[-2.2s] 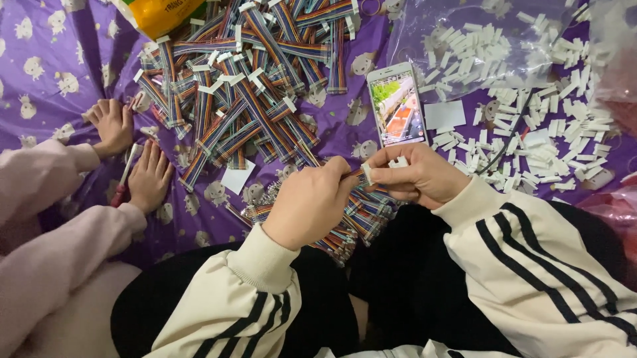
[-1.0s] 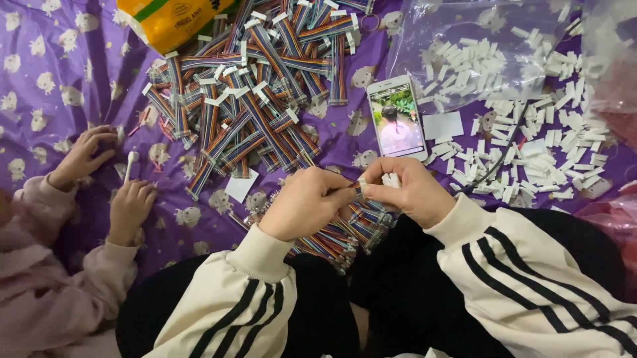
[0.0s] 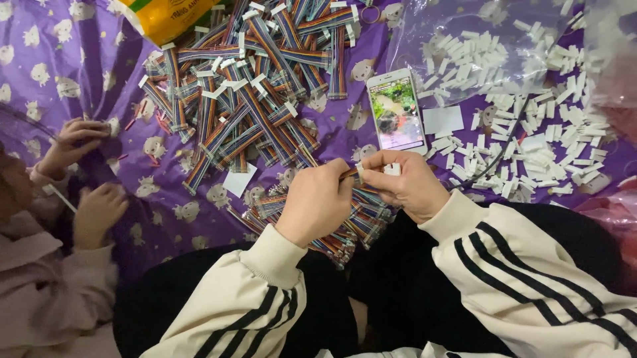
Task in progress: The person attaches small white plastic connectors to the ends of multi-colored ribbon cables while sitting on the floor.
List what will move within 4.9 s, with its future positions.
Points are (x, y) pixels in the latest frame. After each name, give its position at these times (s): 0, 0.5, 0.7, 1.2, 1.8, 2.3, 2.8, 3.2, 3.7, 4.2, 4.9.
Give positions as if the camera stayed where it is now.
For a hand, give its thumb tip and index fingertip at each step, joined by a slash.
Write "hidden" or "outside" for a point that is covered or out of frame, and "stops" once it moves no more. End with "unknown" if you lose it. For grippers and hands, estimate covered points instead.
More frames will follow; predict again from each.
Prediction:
rainbow ribbon cable: (343, 175) (343, 163) (325, 135) (267, 87) stops
rainbow ribbon cable: hidden hidden hidden hidden hidden (342, 178) (361, 134) (335, 102) (348, 118) (330, 117) (347, 199)
small white plastic connector: (360, 171) (378, 152) (352, 118) (299, 99) (225, 72) stops
handful of white plastic connectors: (392, 169) (413, 147) (412, 156) hidden hidden hidden hidden hidden hidden hidden hidden
left hand: (346, 176)/(347, 182) (333, 170)/(336, 166) (324, 148)/(324, 140) (270, 125)/(219, 91) (336, 170)/(329, 154) (320, 131)/(318, 149) (356, 133)/(372, 137) (361, 137)/(357, 138) (381, 139)/(383, 150) (336, 113)/(353, 121) (376, 165)/(376, 173)
right hand: (362, 176)/(362, 171) (381, 152)/(381, 147) (396, 126)/(389, 136) (482, 125)/(479, 123) (342, 223)/(366, 207) (361, 179)/(373, 192) (378, 145)/(382, 173) (364, 166)/(360, 173) (364, 171)/(366, 183) (353, 180)/(372, 201) (381, 128)/(363, 142)

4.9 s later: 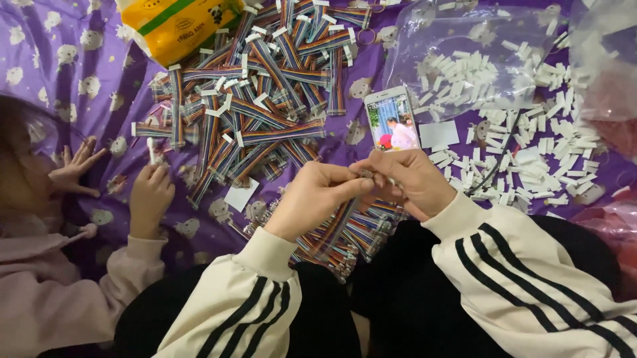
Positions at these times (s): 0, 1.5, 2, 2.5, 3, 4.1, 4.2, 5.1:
rainbow ribbon cable: (340, 219) (343, 219) (344, 219) (341, 216) (341, 216) (321, 177) (321, 174) (315, 189)
handful of white plastic connectors: hidden hidden hidden hidden hidden (380, 185) (378, 190) (377, 203)
left hand: (367, 186)/(367, 193) (364, 186)/(368, 185) (366, 186)/(373, 185) (364, 185)/(370, 184) (363, 184)/(369, 183) (340, 165)/(346, 164) (338, 162)/(345, 164) (342, 188)/(347, 192)
right hand: (371, 151)/(355, 164) (362, 157)/(376, 183) (363, 162)/(381, 185) (361, 150)/(378, 184) (362, 157)/(379, 184) (377, 158)/(358, 152) (370, 176)/(347, 165) (352, 189)/(345, 184)

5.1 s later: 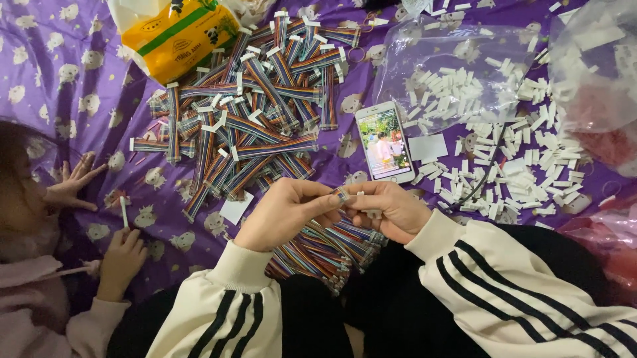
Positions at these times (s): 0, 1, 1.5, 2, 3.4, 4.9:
small white plastic connector: (348, 197) (351, 207) (347, 206) stops
left hand: (336, 200)/(342, 204) (341, 214)/(345, 216) (338, 216)/(341, 221) (334, 223)/(337, 227) stops

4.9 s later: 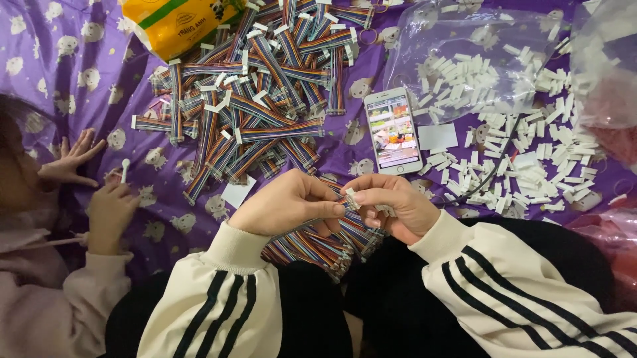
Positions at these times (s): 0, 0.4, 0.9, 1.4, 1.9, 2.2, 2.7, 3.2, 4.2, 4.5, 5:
rainbow ribbon cable: (318, 199) (318, 199) (314, 201) (314, 203) (313, 201) (312, 201) (314, 201) (319, 199) (323, 198) (324, 197) (306, 169)
small white plastic connector: (352, 198) (353, 198) (353, 199) (352, 199) (351, 199) (348, 200) (347, 202) (349, 198) (352, 194) (354, 191) (335, 161)
handful of white plastic connectors: (384, 210) (386, 209) (387, 208) (387, 208) (386, 209) (384, 203) (380, 193) (380, 193) (384, 191) (385, 189) (388, 177)
left hand: (339, 212)/(343, 215) (340, 211)/(343, 217) (341, 211)/(343, 217) (343, 212)/(344, 218) (341, 211)/(341, 219) (339, 211)/(338, 219) (337, 214)/(338, 218) (339, 207)/(345, 213) (338, 205)/(334, 211) (341, 199)/(336, 206) (315, 170)/(326, 164)
right hand: (359, 197)/(348, 188) (359, 197)/(348, 188) (363, 195)/(352, 185) (361, 195)/(349, 187) (360, 197)/(349, 187) (357, 199)/(347, 188) (352, 203)/(346, 192) (351, 201)/(350, 191) (355, 199)/(355, 191) (355, 193)/(356, 186) (358, 186)/(359, 172)

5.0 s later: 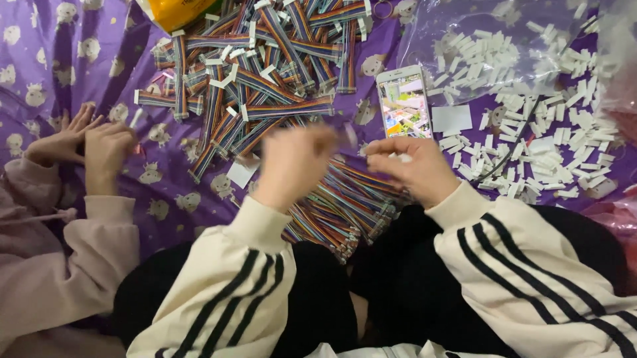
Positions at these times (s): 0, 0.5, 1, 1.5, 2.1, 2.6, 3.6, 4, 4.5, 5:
rainbow ribbon cable: (323, 141) (265, 72) stops
rainbow ribbon cable: hidden hidden (344, 184) (358, 119) (373, 98) (352, 104) (334, 180) (344, 201) (349, 198) (342, 199)
small white plastic connector: (350, 136) (262, 26) stops
left hand: (327, 148)/(337, 142) (327, 119)/(324, 89) (337, 118)/(341, 120) (365, 136)/(379, 132) (379, 144)/(392, 155) (373, 138)/(381, 149) (359, 138)/(364, 143) (377, 170)/(381, 171) stops
right hand: (370, 166)/(371, 151) (363, 219)/(372, 210) (366, 201)/(362, 210) (379, 156)/(372, 171) (372, 171)/(373, 174) (366, 172)/(370, 182) (377, 138)/(373, 172) (376, 143)/(375, 161) (381, 136)/(395, 168) (382, 144)/(391, 169)

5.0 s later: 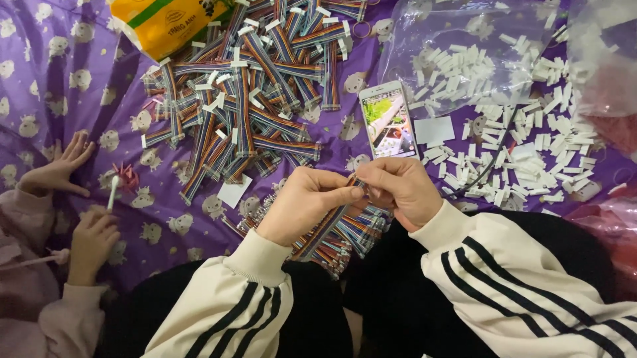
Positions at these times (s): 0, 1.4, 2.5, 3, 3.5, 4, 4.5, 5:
rainbow ribbon cable: (326, 222) (318, 175) (319, 185) (319, 188) stops
left hand: (360, 192)/(363, 193) (334, 168)/(341, 176) (346, 190)/(352, 187) (344, 191)/(350, 196) (346, 200)/(350, 202) (344, 201)/(347, 208) stops
right hand: (362, 166)/(373, 189) (368, 179)/(349, 166) (352, 192)/(340, 186) (353, 191)/(342, 183) (359, 190)/(347, 182) stops

